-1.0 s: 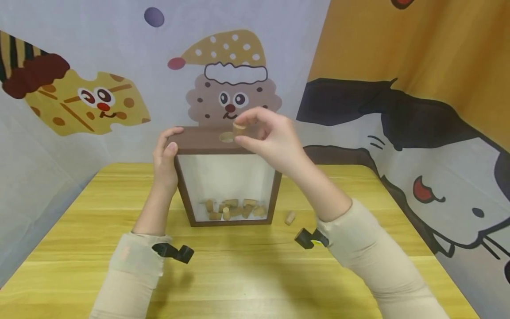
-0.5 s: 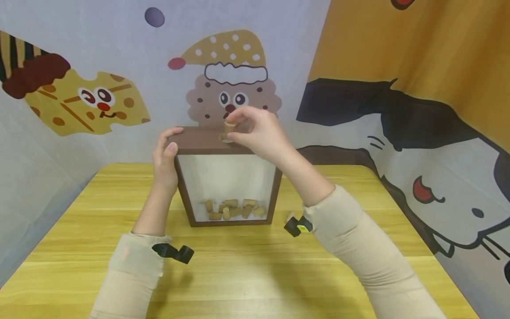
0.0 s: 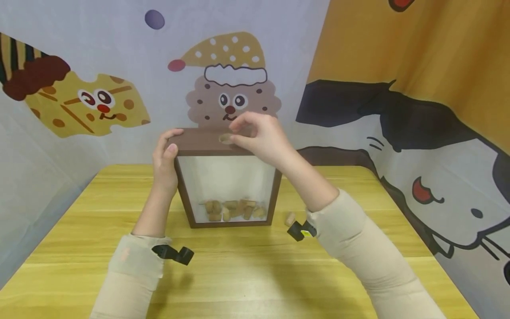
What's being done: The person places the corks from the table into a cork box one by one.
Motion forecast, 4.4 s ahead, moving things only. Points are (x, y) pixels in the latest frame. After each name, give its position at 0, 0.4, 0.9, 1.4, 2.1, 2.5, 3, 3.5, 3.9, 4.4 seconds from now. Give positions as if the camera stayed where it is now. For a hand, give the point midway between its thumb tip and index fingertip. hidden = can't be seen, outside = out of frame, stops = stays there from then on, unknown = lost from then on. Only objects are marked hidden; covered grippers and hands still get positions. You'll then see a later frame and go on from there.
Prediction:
tan wine cork: (290, 219) (290, 219) (290, 219) (290, 219) (290, 218) (290, 218) (291, 216) (292, 203) (289, 190) (268, 156)
right hand: (232, 134) (249, 155) (275, 200) (290, 215) (293, 220) (290, 218) (294, 218) (296, 205) (295, 194) (274, 160)

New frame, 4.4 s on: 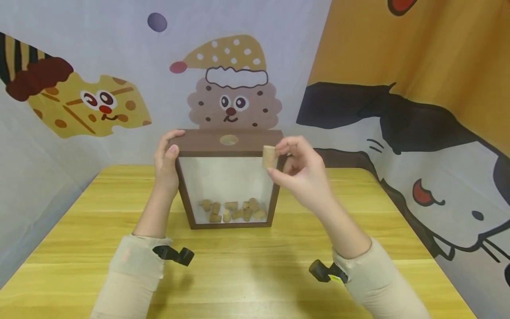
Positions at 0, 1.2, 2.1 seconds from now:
tan wine cork: (269, 157) (225, 184) hidden
right hand: (275, 161) (233, 134) (260, 135)

